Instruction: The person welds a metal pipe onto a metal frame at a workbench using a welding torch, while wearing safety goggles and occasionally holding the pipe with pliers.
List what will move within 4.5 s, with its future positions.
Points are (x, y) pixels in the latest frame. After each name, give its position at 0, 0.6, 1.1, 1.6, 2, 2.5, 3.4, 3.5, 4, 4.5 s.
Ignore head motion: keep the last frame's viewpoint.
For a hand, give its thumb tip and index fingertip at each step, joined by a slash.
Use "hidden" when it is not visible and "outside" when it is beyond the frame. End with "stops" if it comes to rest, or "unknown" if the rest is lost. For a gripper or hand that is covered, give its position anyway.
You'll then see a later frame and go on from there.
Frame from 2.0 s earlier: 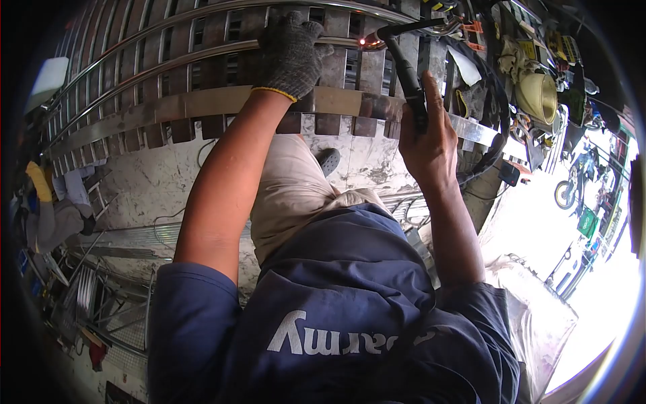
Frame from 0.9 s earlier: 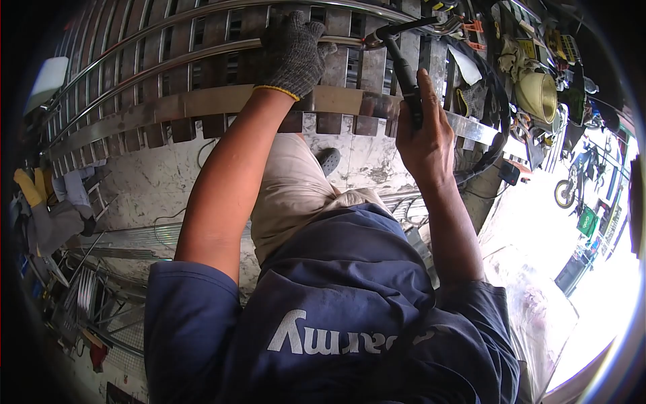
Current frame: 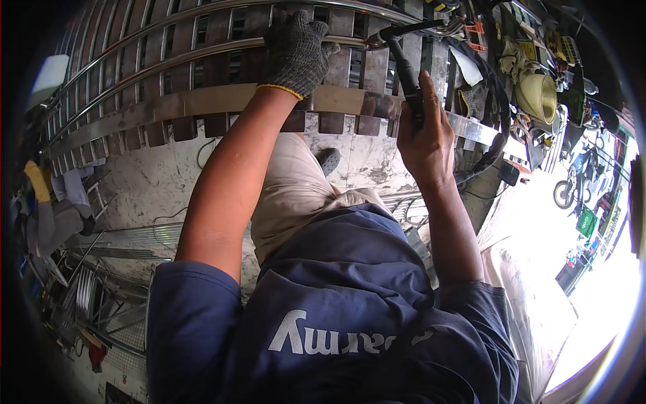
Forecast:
black welding torch: (405, 72) (406, 72) (405, 72) (405, 72) (405, 73) (408, 74) (449, 91) (440, 92) (434, 115) (438, 135)
steel pipe with short welded elbow: (200, 53) (200, 52) (200, 51) (201, 51) (201, 51) (200, 51) (198, 56) (195, 55) (154, 62) (154, 62)
left hand: (333, 43)/(323, 26) (332, 43)/(323, 26) (333, 43)/(323, 26) (332, 44)/(323, 27) (331, 45)/(322, 28) (332, 44)/(323, 26) (335, 47)/(326, 29) (337, 48)/(328, 29) (314, 149)/(297, 121) (310, 157)/(300, 124)
right hand: (408, 103)/(426, 69) (409, 104)/(426, 71) (409, 105)/(429, 71) (409, 106)/(428, 71) (409, 107)/(427, 72) (410, 107)/(430, 72) (444, 115)/(473, 98) (439, 114)/(469, 96) (450, 170)/(473, 141) (437, 221)/(450, 188)

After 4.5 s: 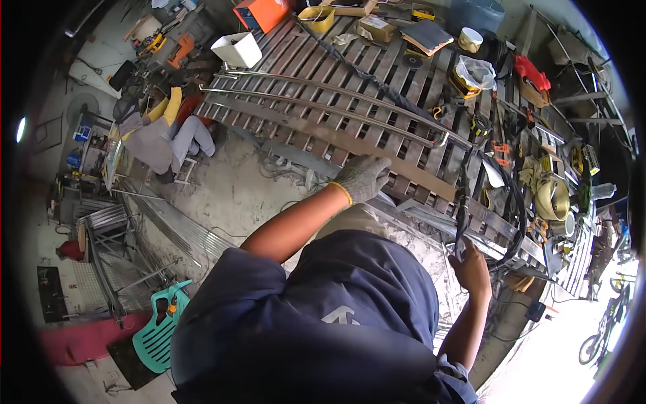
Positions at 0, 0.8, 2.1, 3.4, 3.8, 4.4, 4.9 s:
black welding torch: (462, 207) (466, 194) (466, 194) (466, 194) (465, 191) (477, 180) (521, 195)
steel pipe with short welded elbow: (318, 105) (338, 116) (369, 140) (378, 128) (357, 126) (353, 128) (346, 124)
left hand: (386, 179)/(387, 161) (384, 131)/(389, 126) (392, 125)/(399, 124) (414, 135)/(416, 127) (413, 147)/(413, 140) (409, 151)/(410, 144) (408, 150)/(409, 142)
right hand: (452, 260)/(464, 238) (414, 193)/(417, 192) (431, 126)/(424, 123) (408, 164)/(414, 166) (469, 204)/(487, 203) (477, 201)/(493, 186) (520, 216)/(535, 202)

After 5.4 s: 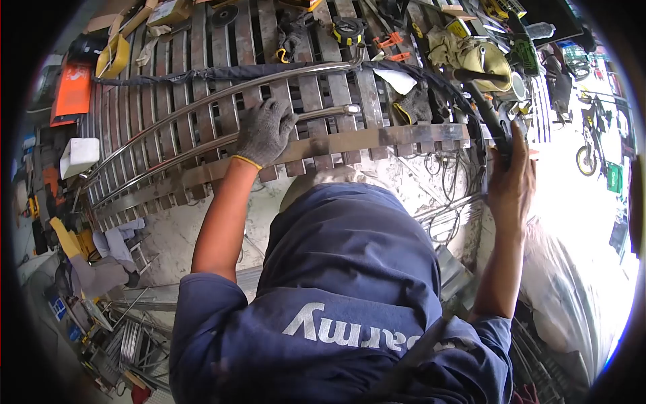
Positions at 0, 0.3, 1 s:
black welding torch: (490, 116) (438, 102) (384, 88)
steel pipe with short welded elbow: (207, 146) (220, 142) (220, 142)
left hand: (293, 117)/(286, 106) (321, 88)/(324, 77) (324, 92)/(340, 78)
right hand: (503, 151)/(514, 120) (466, 135)/(463, 98) (404, 107)/(401, 76)

